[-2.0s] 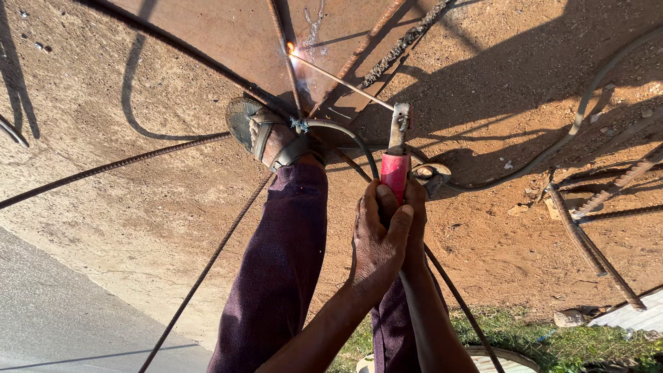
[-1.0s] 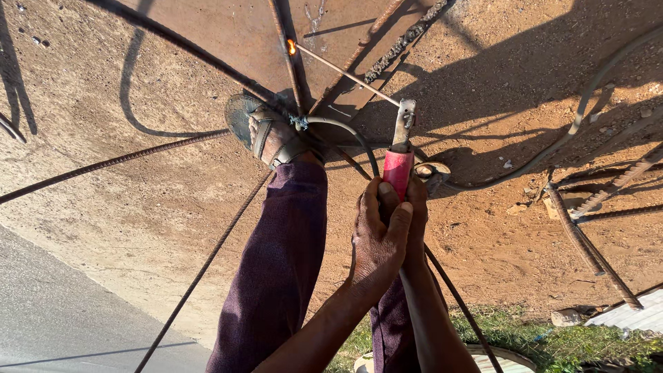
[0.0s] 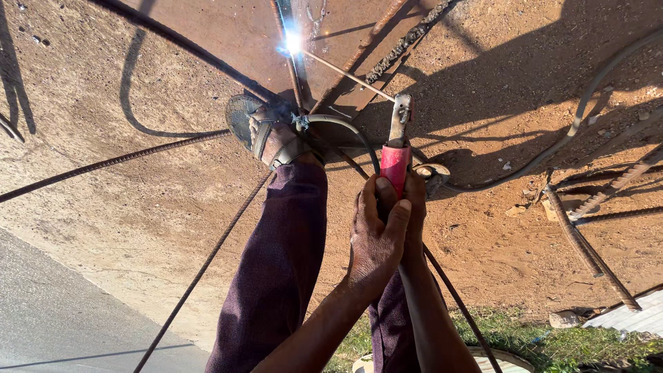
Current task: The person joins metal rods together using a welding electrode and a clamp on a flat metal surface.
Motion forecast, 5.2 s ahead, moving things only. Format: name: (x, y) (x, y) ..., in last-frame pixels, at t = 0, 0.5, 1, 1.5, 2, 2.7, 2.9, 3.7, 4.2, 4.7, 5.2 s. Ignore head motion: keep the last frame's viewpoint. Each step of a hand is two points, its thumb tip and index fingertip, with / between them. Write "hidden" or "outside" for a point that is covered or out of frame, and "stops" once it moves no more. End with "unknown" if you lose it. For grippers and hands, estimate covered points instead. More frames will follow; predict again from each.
red-handled electrode holder with welding rod: (395, 156) (395, 157) (390, 155) (394, 152) (437, 168) (430, 167) (431, 164) (406, 158) (378, 154) (383, 159) (387, 162)
left hand: (406, 202)/(374, 176) (404, 203)/(375, 176) (401, 201)/(370, 174) (403, 203)/(371, 175) (423, 210)/(395, 178) (419, 209)/(402, 180) (420, 206)/(400, 179) (400, 201)/(380, 175) (385, 190)/(358, 168) (390, 198)/(364, 174) (394, 201)/(370, 176)
right hand: (387, 182)/(392, 181) (389, 181)/(393, 180) (387, 180)/(390, 180) (391, 180)/(390, 182) (427, 194)/(416, 191) (421, 192)/(410, 188) (420, 192)/(410, 188) (394, 189)/(398, 177) (368, 179)/(391, 166) (383, 184)/(387, 178) (387, 183)/(387, 177)

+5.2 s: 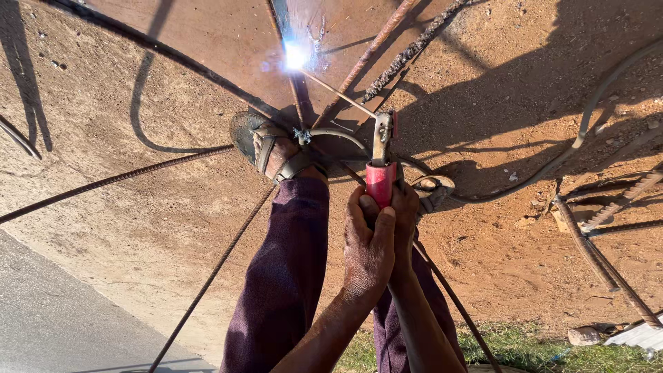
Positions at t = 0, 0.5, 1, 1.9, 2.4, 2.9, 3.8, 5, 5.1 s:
red-handled electrode holder with welding rod: (380, 173) (389, 177) (467, 186) (503, 247) (514, 247) (506, 238) (489, 240) (455, 241) (467, 233)
radial rebar frame with metal plate: (305, 139) (305, 139) (305, 139) (305, 139) (269, 158) (295, 163) (298, 134) (322, 163) (322, 163)
left hand: (386, 211)/(364, 187) (390, 209)/(367, 185) (402, 219)/(374, 189) (240, 238)/(215, 225) (225, 226)/(222, 218) (223, 228)/(219, 212) (229, 225)/(228, 232) (433, 326)/(429, 290) (401, 299)/(396, 279)
right hand: (381, 193)/(382, 188) (394, 193)/(388, 190) (434, 217)/(427, 212) (459, 259)/(486, 246) (470, 257)/(486, 253) (457, 251)/(480, 243) (448, 245)/(484, 230) (443, 251)/(465, 236) (449, 252)/(469, 238)

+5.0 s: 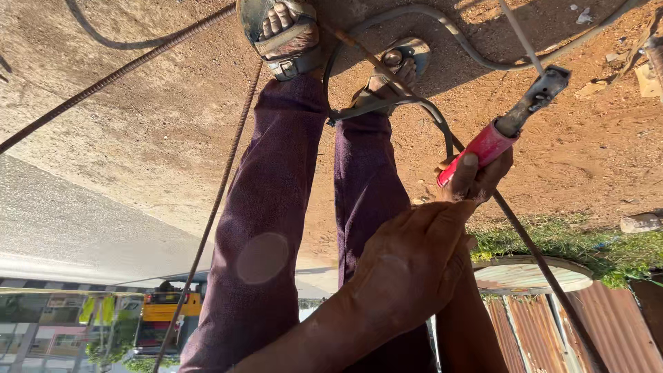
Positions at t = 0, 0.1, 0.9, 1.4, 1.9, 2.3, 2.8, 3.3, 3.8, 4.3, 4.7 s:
red-handled electrode holder with welding rod: (494, 140) (512, 129) outside outside outside outside outside outside outside outside outside
radial rebar frame with metal plate: (295, 12) (295, 12) (295, 12) (295, 12) outside (263, 4) stops
left hand: (467, 235)/(463, 191) (423, 207)/(417, 184) (411, 192)/(402, 182) (424, 189)/(413, 179) (425, 184)/(415, 173) (408, 185)/(400, 171) (350, 133)/(348, 119) (282, 96)/(293, 65) (254, 96)/(256, 57) (238, 98)/(238, 55) (241, 100)/(258, 57)
right hand: (481, 146)/(513, 126) (489, 148)/(517, 129) outside (458, 124)/(473, 112) (442, 120)/(450, 115) outside outside (327, 57)/(351, 10) (258, 60)/(275, 6) (260, 46)/outside (270, 47)/(286, 1)

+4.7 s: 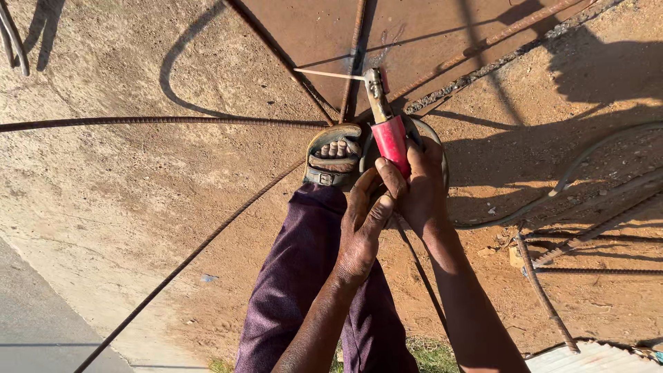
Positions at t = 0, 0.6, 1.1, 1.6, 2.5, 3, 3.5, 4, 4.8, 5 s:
red-handled electrode holder with welding rod: (388, 133) (359, 154) (389, 126) (391, 125) (389, 129) (390, 130) (388, 128) (388, 128) (380, 130) (381, 128)
left hand: (388, 200)/(374, 170) (383, 198)/(385, 180) (387, 193)/(374, 154) (397, 198)/(379, 162) (396, 193)/(370, 160) (396, 194)/(370, 160) (395, 194)/(369, 161) (395, 195)/(367, 161) stops
right hand: (379, 166)/(395, 145) (370, 179)/(389, 150) (379, 151)/(393, 128) (383, 157)/(396, 139) (380, 160)/(391, 151) (380, 159)/(388, 149) (379, 158)/(390, 145) (375, 159)/(391, 142) (369, 160)/(386, 146) (369, 160)/(387, 146)

